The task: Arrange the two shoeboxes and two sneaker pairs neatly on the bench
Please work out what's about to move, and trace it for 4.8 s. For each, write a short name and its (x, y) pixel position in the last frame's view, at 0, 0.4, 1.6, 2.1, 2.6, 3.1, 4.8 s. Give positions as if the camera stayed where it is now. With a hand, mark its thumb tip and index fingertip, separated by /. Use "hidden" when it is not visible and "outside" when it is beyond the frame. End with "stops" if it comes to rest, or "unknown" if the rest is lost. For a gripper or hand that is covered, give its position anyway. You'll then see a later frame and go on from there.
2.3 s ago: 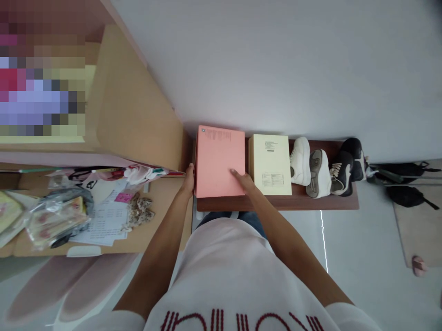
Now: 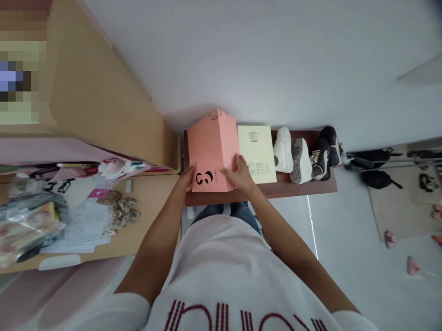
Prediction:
left hand: (198, 162)/(200, 165) (188, 162)/(186, 161) (191, 159)/(181, 155) (242, 161)/(234, 152) (250, 156)/(234, 155) (252, 154)/(243, 157) (258, 163)/(250, 160)
right hand: (221, 169)/(235, 154) (220, 164)/(222, 155) (228, 162)/(234, 152) (268, 157)/(271, 151) unknown

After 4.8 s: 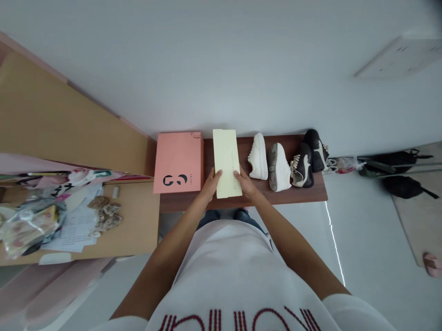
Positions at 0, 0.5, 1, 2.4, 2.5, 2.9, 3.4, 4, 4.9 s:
pale yellow shoebox: (227, 163) (236, 162) (230, 160) (225, 159) stops
white sneaker: (278, 167) (278, 167) (278, 167) (278, 167) (278, 167) (279, 166) (277, 166) (283, 157) (271, 151)
left hand: (222, 171)/(219, 168) (218, 166)/(223, 172) (216, 167)/(216, 169) (214, 167)/(209, 164) (219, 166)/(210, 160) (259, 171)/(250, 159) (264, 175)/(253, 172) (269, 175)/(265, 171) (265, 172)/(264, 170)

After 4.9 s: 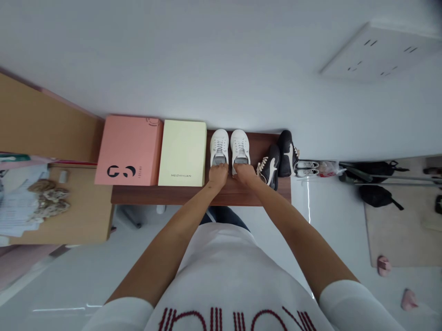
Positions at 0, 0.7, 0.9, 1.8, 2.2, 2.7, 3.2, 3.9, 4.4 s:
black sneaker with cream laces: (269, 167) (269, 167) (268, 164) (267, 164) (267, 156) (267, 152) (269, 152) (267, 157) (267, 157)
left hand: (228, 173)/(228, 170) (232, 170)/(229, 167) (247, 176)/(246, 174) (272, 189)/(268, 186) (273, 178)/(273, 174) (273, 171)/(273, 171) (275, 174)/(274, 171) (179, 188)/(184, 182) (106, 156)/(120, 161)
right hand: (234, 178)/(233, 172) (238, 171)/(240, 170) (262, 170)/(261, 170) (279, 176)/(285, 174) (281, 176)/(284, 173) (279, 175)/(281, 172) (279, 173)/(281, 169) (219, 183)/(219, 179) (137, 163)/(159, 160)

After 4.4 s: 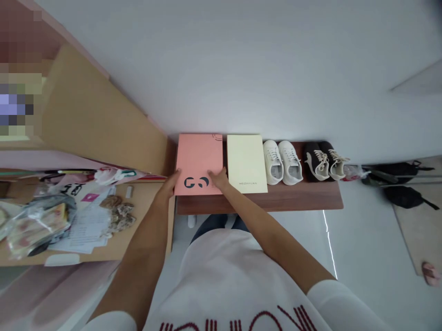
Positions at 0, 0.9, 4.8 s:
pink shoebox: (200, 164) (199, 169) (220, 161)
white sneaker: (273, 162) (273, 162) (284, 161)
left hand: (183, 167)/(187, 172) (189, 183)/(185, 180) (302, 171)/(296, 161)
right hand: (209, 172)/(221, 169) (212, 174)/(221, 165) (342, 157)/(333, 165)

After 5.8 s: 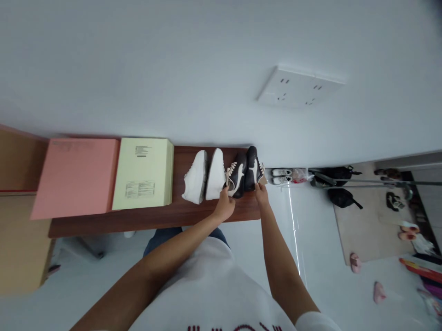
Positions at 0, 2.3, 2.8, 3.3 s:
pink shoebox: (77, 177) (86, 180) (87, 179) (66, 182)
black sneaker with cream laces: (237, 175) (205, 185) stops
black sneaker with cream laces: (253, 168) (213, 180) stops
left hand: (231, 203)/(231, 190) (57, 190)/(70, 183) (56, 188)/(78, 186) (6, 195)/(43, 191)
right hand: (257, 181)/(255, 182) (93, 189)/(129, 182) (92, 190)/(126, 189) (83, 198)/(105, 198)

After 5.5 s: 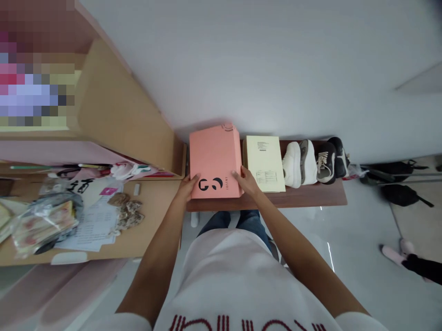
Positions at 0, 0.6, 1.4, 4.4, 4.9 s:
left hand: (200, 174)/(199, 173) (199, 171)/(196, 169) (195, 170)/(189, 166) (265, 172)/(253, 161) (249, 162)/(247, 163)

